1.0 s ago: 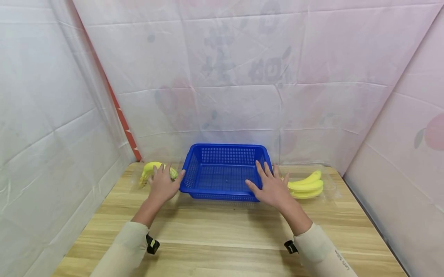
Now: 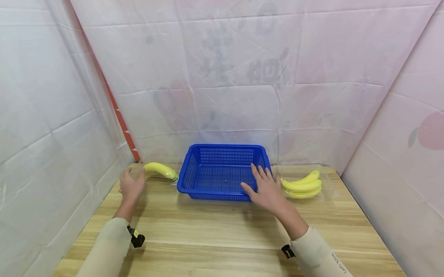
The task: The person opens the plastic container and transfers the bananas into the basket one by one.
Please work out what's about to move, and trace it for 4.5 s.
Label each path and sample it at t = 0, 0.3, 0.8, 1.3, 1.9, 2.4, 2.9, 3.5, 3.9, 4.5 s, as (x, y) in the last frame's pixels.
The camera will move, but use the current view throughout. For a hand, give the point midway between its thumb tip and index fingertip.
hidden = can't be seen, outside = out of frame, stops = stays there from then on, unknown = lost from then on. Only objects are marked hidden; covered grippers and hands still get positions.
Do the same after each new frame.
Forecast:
clear plastic clamshell container: (155, 178) (155, 178) (155, 177) (155, 177) (155, 177) (154, 178) (155, 180) (155, 182) (156, 185) (156, 188)
bunch of yellow bananas: (158, 169) (158, 169) (158, 169) (158, 169) (157, 170) (157, 172) (156, 174) (156, 178) (157, 181) (157, 183)
left hand: (137, 169) (136, 170) (137, 172) (136, 172) (135, 173) (134, 174) (133, 177) (132, 182) (133, 185) (133, 186)

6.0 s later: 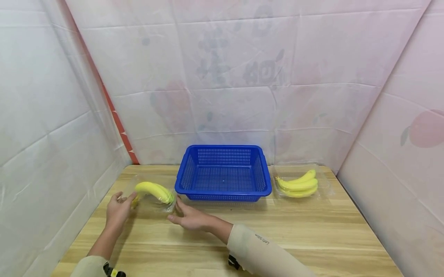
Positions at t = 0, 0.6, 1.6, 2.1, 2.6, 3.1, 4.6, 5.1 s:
clear plastic clamshell container: (152, 195) (152, 197) (150, 209) (159, 214) (173, 219) (184, 221) (193, 221) (193, 221)
bunch of yellow bananas: (153, 189) (153, 192) (151, 203) (158, 208) (173, 213) (183, 214) (193, 212) (193, 213)
left hand: (127, 192) (127, 195) (120, 203) (128, 207) (146, 213) (160, 218) (171, 227) (171, 227)

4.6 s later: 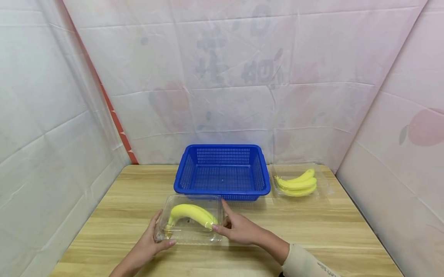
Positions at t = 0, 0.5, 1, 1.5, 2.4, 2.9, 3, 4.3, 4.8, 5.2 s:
right hand: (221, 213) (221, 214) (216, 216) (199, 225) (191, 225) (190, 226) unknown

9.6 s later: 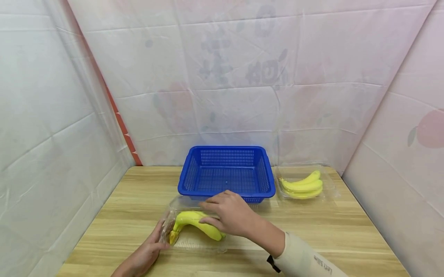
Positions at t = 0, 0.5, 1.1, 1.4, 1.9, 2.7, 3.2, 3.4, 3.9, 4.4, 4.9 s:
bunch of yellow bananas: (196, 219) (196, 219) (196, 219) (196, 219) (196, 219) (196, 219) (196, 219) (196, 219) (199, 233) (195, 227) (194, 224)
left hand: (172, 231) (174, 234) (174, 239) (174, 242) (173, 242) (173, 236) stops
right hand: (202, 216) (200, 205) (200, 193) (204, 187) (199, 191) (193, 236) (194, 239) (196, 238) (197, 237) (199, 233) (199, 228)

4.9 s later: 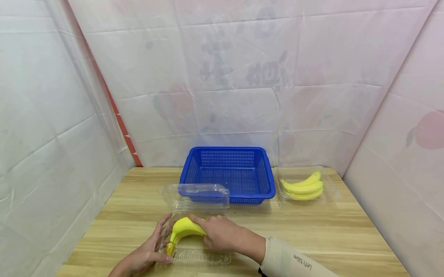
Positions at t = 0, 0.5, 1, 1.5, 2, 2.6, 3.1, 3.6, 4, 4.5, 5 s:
clear plastic clamshell container: (196, 230) (196, 230) (196, 230) (196, 231) (196, 231) (196, 232) (198, 237) (199, 237) (200, 238) (197, 230) (194, 226)
bunch of yellow bananas: (192, 227) (193, 225) (193, 217) (198, 211) (214, 197) (240, 168) (241, 159) (240, 163) (239, 170) (236, 174) (236, 173)
left hand: (174, 235) (174, 236) (174, 236) (174, 236) (174, 235) (174, 235) (173, 235) (178, 239) (180, 235) (177, 227) (173, 221)
right hand: (199, 229) (201, 226) (202, 218) (209, 210) (227, 196) (254, 165) (255, 156) (254, 162) (252, 165) (248, 174) (249, 173)

